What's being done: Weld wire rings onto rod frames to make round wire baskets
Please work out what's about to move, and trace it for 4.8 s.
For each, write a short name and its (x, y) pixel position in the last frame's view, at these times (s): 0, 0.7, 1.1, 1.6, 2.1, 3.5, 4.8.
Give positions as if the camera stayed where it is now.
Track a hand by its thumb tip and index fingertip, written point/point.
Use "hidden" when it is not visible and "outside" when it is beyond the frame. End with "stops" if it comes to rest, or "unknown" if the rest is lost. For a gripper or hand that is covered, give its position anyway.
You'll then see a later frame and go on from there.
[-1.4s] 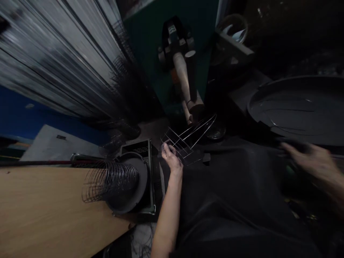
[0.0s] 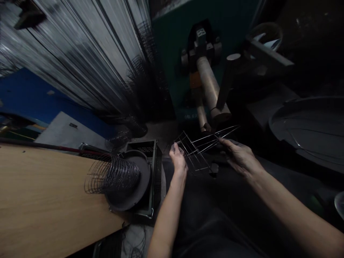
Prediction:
round wire basket with arched handle: (196, 150) (195, 151) (192, 147) (195, 159) (201, 171) (198, 156) (193, 152)
left hand: (175, 141)/(180, 143) (174, 140)/(179, 141) (171, 140)/(176, 140) (175, 156)/(179, 156) (167, 166)/(176, 166) (178, 149)/(182, 151) (175, 145)/(179, 150)
right hand: (217, 139)/(220, 139) (214, 138)/(217, 137) (226, 144)/(226, 142) (206, 150)/(200, 147) (221, 185)/(213, 181) (268, 169)/(268, 167) (216, 138)/(219, 141)

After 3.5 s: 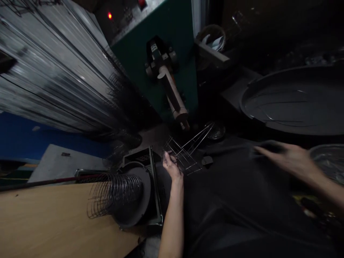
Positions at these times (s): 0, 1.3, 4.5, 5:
round wire basket frame: hidden hidden (153, 169) (213, 168)
left hand: (166, 152)/(171, 152) (162, 149)/(168, 152) (116, 186)/(126, 183) (203, 179)/(192, 157)
right hand: (247, 149)/(247, 147) (193, 134)/(199, 135) (188, 174)/(183, 144) (243, 166)/(230, 149)

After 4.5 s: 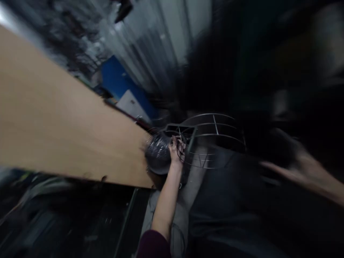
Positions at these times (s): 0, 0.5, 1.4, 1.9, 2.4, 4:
round wire basket frame: (212, 140) (309, 180) (288, 178) (293, 178) (315, 179) (314, 138)
left hand: (172, 135)/(178, 139) (267, 183)/(264, 154) (250, 169)/(251, 152) (262, 175)/(267, 153) (283, 178)/(283, 156) (288, 144)/(274, 120)
right hand: (263, 164)/(278, 130) outside outside unknown

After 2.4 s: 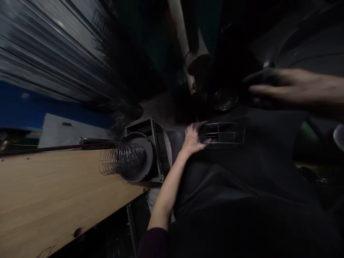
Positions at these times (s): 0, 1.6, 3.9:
round wire basket frame: (221, 135) (206, 110) (204, 109)
left hand: (210, 140)/(205, 124) (201, 115)/(186, 101) (297, 114)/(294, 103)
right hand: (242, 93)/(236, 87) (194, 80)/(203, 77) unknown

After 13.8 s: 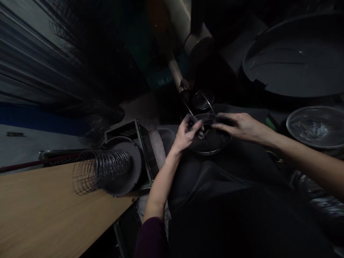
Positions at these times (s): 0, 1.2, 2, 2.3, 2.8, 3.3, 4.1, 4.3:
round wire basket frame: (210, 136) (217, 146) (214, 169) (216, 163) (218, 155) (224, 187) (218, 168) (216, 164)
curved wire handle rods: (203, 115) (213, 100) (198, 115) (202, 111) (197, 118) (199, 122) (186, 93) (185, 91)
left hand: (207, 120)/(199, 123) (202, 110)/(202, 119) unknown
right hand: (210, 127)/(207, 121) (223, 100)/(214, 95) (221, 125)/(218, 124) (214, 120)/(212, 114) (217, 126)/(210, 120) (219, 125)/(204, 117) (203, 94)/(195, 90) (202, 93)/(193, 88)

